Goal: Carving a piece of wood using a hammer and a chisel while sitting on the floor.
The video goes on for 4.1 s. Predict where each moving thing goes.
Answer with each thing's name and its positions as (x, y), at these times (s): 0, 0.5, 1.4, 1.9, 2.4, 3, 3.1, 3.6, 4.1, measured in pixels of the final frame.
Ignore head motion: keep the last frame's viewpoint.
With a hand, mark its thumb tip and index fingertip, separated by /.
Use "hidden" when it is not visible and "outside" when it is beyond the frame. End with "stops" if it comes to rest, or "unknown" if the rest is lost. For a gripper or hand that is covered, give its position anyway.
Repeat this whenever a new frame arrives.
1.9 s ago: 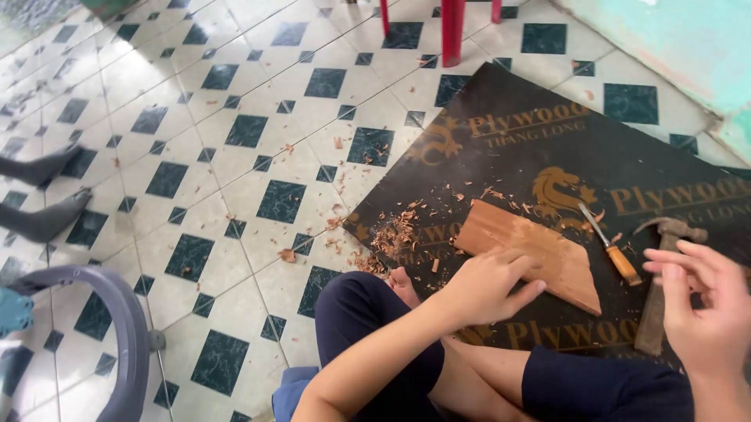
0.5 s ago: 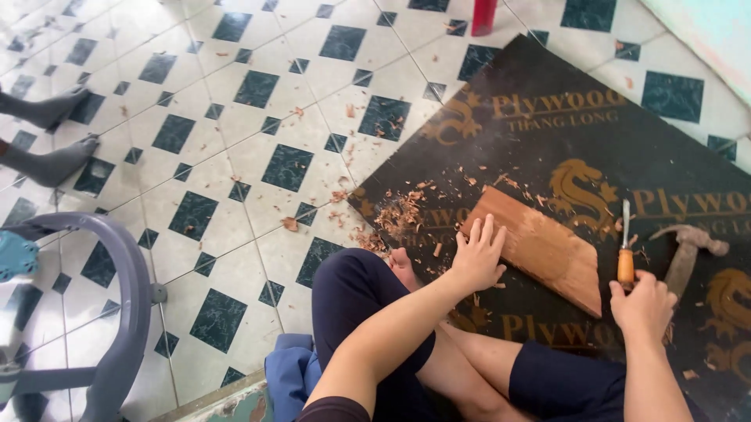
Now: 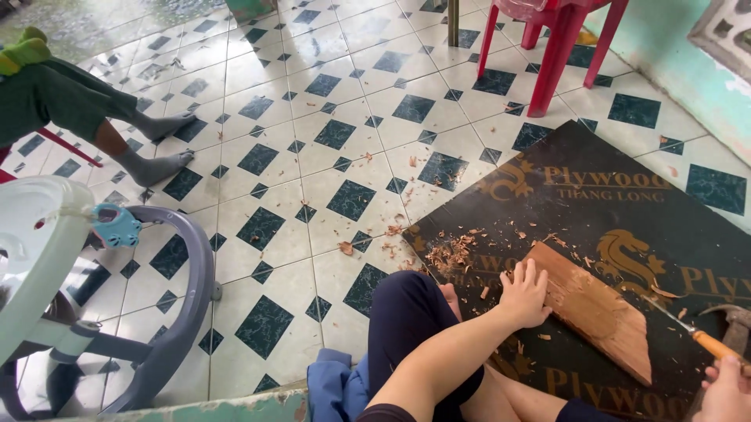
chisel with orange handle: (695, 334) (628, 319) (583, 289) (571, 285) (575, 283) (575, 286) (574, 288) (567, 294) (567, 293)
claw hammer with wooden handle: (735, 342) (735, 342) (715, 350) (719, 349) (711, 343) (709, 348) (709, 348) (711, 352) (722, 367)
left hand: (549, 309)/(544, 270) (608, 313)/(619, 270) (604, 312)/(636, 290) (603, 311)/(629, 292) (596, 302)/(627, 285) (598, 304)/(620, 286) (597, 305)/(619, 286) (599, 308)/(625, 288) (596, 311)/(613, 294)
right hand: (735, 357)/(733, 361) (663, 308)/(676, 311) (696, 368)/(734, 395) (688, 377)/(723, 394) (675, 359)/(675, 373) (672, 357)/(674, 367) (670, 358)/(671, 368) (689, 348)/(683, 373) (717, 373)/(695, 376)

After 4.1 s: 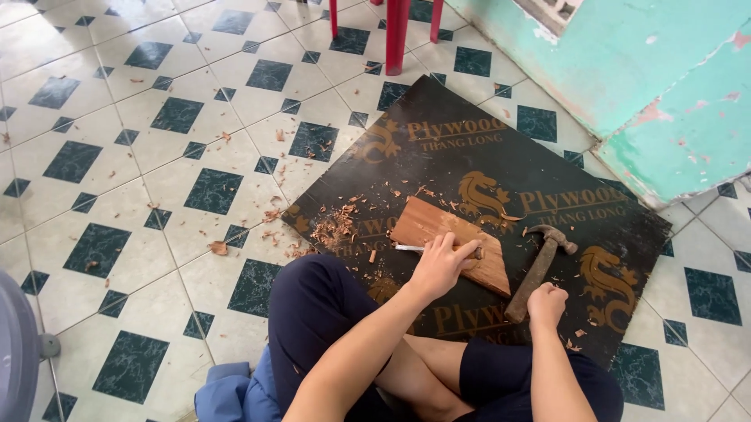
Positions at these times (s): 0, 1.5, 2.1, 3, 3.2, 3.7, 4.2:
chisel with orange handle: (439, 251) (455, 271) (510, 252) (506, 256) (505, 260) (482, 289) (499, 283)
left hand: (468, 262)/(477, 244) (461, 287)/(485, 247) (408, 305)/(398, 295) (406, 305)/(397, 294) (412, 312)/(402, 303) (475, 299)/(482, 267) (490, 289)/(512, 259)
right hand: (551, 285)/(540, 292) (477, 281)/(474, 274) (518, 272)/(520, 277) (519, 273)/(517, 280) (516, 278)/(515, 285) (495, 307)/(498, 305) (518, 300)/(517, 298)

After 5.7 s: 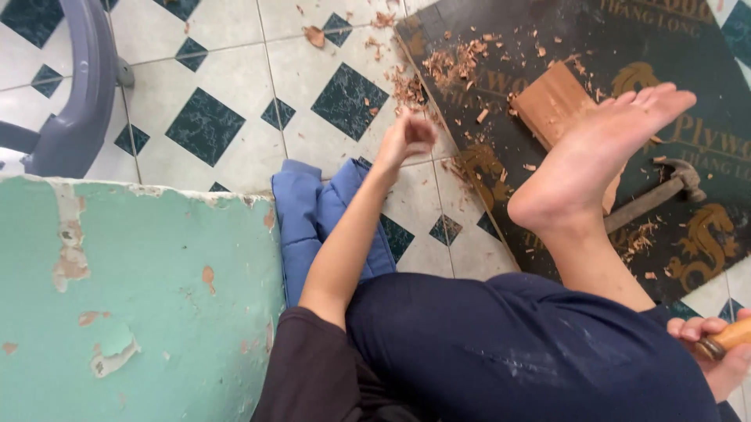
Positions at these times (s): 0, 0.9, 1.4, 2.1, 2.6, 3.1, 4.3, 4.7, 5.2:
chisel with orange handle: (730, 338) (735, 338) (708, 325) (717, 353) (712, 349) (726, 315) (594, 134) (611, 162) (594, 219)
claw hammer with wooden handle: (648, 202) (648, 202) (648, 202) (648, 202) (648, 202) (648, 202) (614, 275) (691, 271) (693, 271)
left hand: (412, 126)/(435, 138) (446, 162)/(458, 168) (441, 226)/(436, 247) (412, 128)/(415, 134) (383, 131)/(375, 137) (382, 120)/(374, 125) (577, 141)/(595, 128) (623, 178)/(621, 164) (609, 241)/(625, 226)
right hand: (750, 353)/(749, 317) outside (726, 334)/(721, 306) (651, 160)/(627, 134) (677, 302)/(652, 280) (716, 332)/(718, 306) (588, 286)/(600, 298) (656, 272)/(644, 277) (655, 276)/(646, 281)

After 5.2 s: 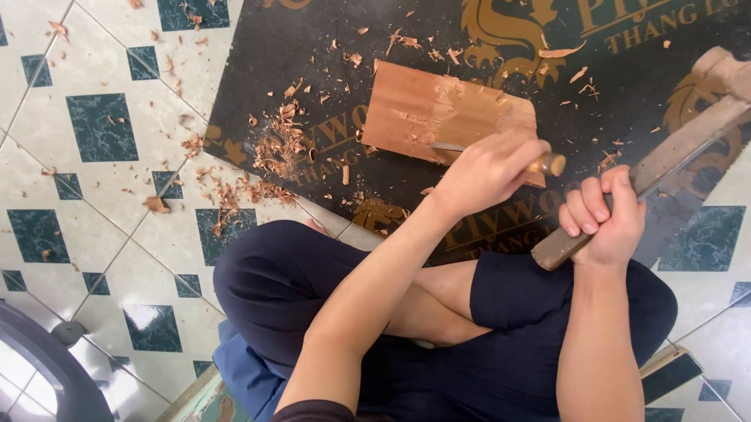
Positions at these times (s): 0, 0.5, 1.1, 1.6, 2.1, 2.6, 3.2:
chisel with orange handle: (502, 157) (489, 141) (494, 141) (489, 135) (481, 136) (473, 138) (464, 136)
claw hammer with wooden handle: (657, 164) (617, 182) (575, 239) (578, 242) (563, 238) (546, 241) (550, 245)
left hand: (536, 171)/(541, 147) (527, 131)/(510, 132) (527, 135)/(522, 134) (515, 131)/(513, 128) (507, 132)/(504, 129) (500, 137)/(494, 134) (492, 141)/(487, 136)
right hand: (621, 172)/(609, 189) (591, 207)/(569, 219) (545, 255)/(540, 271) (547, 255)/(545, 270) (535, 253)/(536, 266) (524, 253)/(526, 266) (524, 248)/(523, 262)

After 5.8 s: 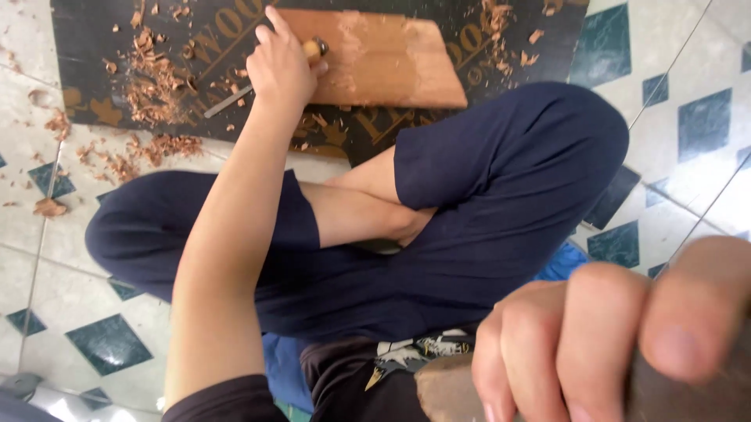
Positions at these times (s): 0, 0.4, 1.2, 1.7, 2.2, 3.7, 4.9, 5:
chisel with orange handle: (270, 76) (276, 42) (418, 25) (405, 26) (392, 21) (413, 32) stops
claw hammer with wooden handle: hidden (589, 72) (556, 56) (547, 57) (546, 61) (484, 125) (484, 120) (501, 127)
reddish wooden plank: (364, 59) (366, 73) (329, 65) stops
left hand: (320, 60)/(262, 6) (316, 34)/(290, 14) (456, 4)/(429, 18) outside/(423, 20) outside/(407, 14) (444, 38)/(434, 33) (438, 38)/(429, 34) (437, 37)/(428, 32)

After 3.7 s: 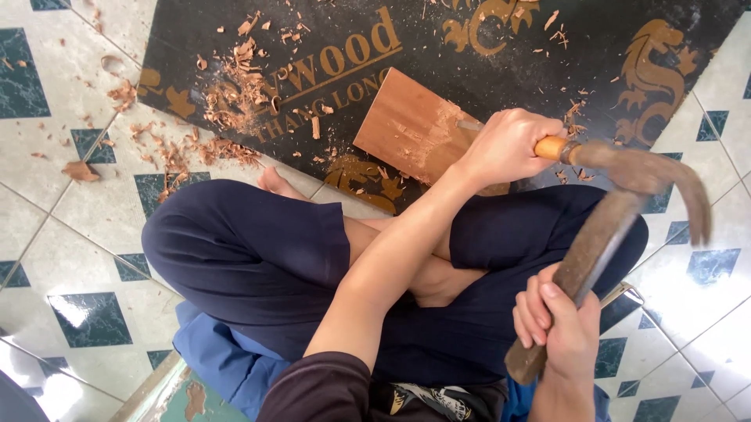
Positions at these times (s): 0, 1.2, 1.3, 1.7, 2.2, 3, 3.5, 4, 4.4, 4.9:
chisel with orange handle: (526, 141) (524, 141) (523, 141) (522, 135) (528, 133) (528, 133) (523, 134) (517, 129) stops
claw hammer with wooden handle: (589, 252) (587, 246) (604, 259) (593, 250) (628, 269) (600, 258) (584, 242) (587, 240) (581, 230) (576, 236)
left hand: (552, 156)/(547, 150) (548, 154)/(543, 149) (546, 153)/(542, 147) (544, 151)/(542, 146) (550, 148)/(554, 138) (552, 146)/(548, 145) (551, 149)/(545, 146) (546, 144)/(544, 136) (543, 138)/(534, 133) (549, 140)/(541, 135)
right hand: (553, 288)/(546, 290) (548, 278)/(545, 277) (550, 278)/(547, 277) (548, 279)/(543, 281) (574, 287)/(569, 295) (554, 282)/(549, 291) (549, 274)/(545, 276) (548, 268)/(544, 273) (544, 264)/(540, 266) (530, 265)/(526, 265)

